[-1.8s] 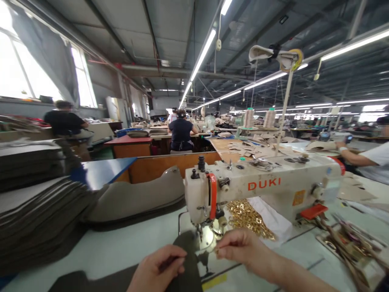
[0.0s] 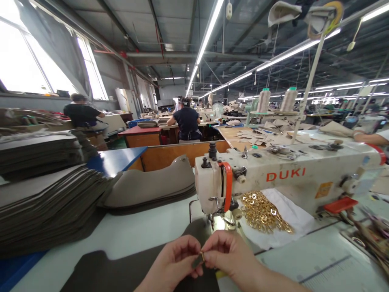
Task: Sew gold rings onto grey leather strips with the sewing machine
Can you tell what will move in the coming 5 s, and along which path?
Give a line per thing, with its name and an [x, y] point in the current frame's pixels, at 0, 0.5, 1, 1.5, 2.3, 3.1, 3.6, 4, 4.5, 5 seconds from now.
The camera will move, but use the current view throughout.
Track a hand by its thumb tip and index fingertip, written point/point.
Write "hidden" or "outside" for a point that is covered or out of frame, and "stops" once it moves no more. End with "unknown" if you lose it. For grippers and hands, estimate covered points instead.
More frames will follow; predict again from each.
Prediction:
small grey leather strip: [197, 262] [201, 260] [204, 255] [204, 252] [207, 251] [211, 249] [210, 246] [213, 247] stops
dark grey leather panel: [137, 271] [137, 271] [137, 271] [137, 271] [141, 282] [144, 284] stops
left hand: [206, 256]/[200, 258] [197, 267]/[197, 264] [204, 264]/[195, 259] [200, 257]/[191, 258] [195, 268]/[202, 250] [203, 250]/[208, 259] [205, 251]/[210, 260] [203, 252]/[208, 262] [205, 251]/[210, 262] [207, 250]/[211, 261]
right hand: [201, 258]/[204, 254] [208, 269]/[208, 267] [209, 258]/[211, 262] [208, 254]/[206, 256] [211, 255]/[210, 255] [211, 249]/[212, 253] [212, 250]/[211, 255] [220, 258]/[221, 264] [219, 257]/[221, 264] [218, 257]/[219, 261]

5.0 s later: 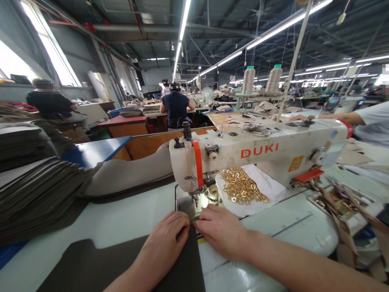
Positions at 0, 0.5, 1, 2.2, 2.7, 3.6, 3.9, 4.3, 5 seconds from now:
small grey leather strip: [194, 220] [198, 221] [197, 220] [192, 220] [195, 211] [196, 203] stops
dark grey leather panel: [126, 260] [127, 256] [128, 252] [128, 254] [136, 241] [145, 223] [142, 227] [136, 234] [141, 228]
left hand: [187, 225]/[190, 233] [187, 223]/[191, 232] [187, 222]/[191, 230] [186, 223]/[194, 228] [189, 212]/[197, 215] [193, 200]/[197, 204] [193, 201]/[197, 205] [191, 204]/[197, 207] [184, 214]/[194, 209]
right hand: [198, 229]/[200, 233] [204, 259]/[204, 254] [193, 258]/[193, 250] [193, 246]/[192, 238] [199, 229]/[198, 227] [201, 218]/[202, 219] [202, 217]/[202, 218] [201, 221]/[200, 220] [199, 224]/[201, 223]

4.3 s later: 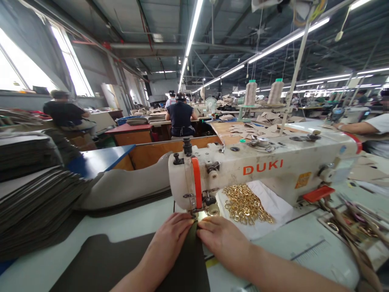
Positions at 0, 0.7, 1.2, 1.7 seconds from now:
dark grey leather panel: [131, 256] [136, 249] [138, 248] [134, 251]
left hand: [191, 222]/[197, 226] [184, 233]/[195, 227] stops

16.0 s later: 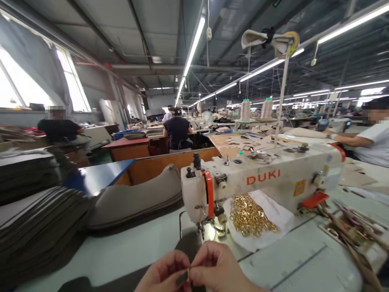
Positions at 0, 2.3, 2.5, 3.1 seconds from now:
gold metal ring: [188, 274] hidden [191, 269] [192, 263]
small grey leather strip: hidden hidden [194, 269] [198, 261]

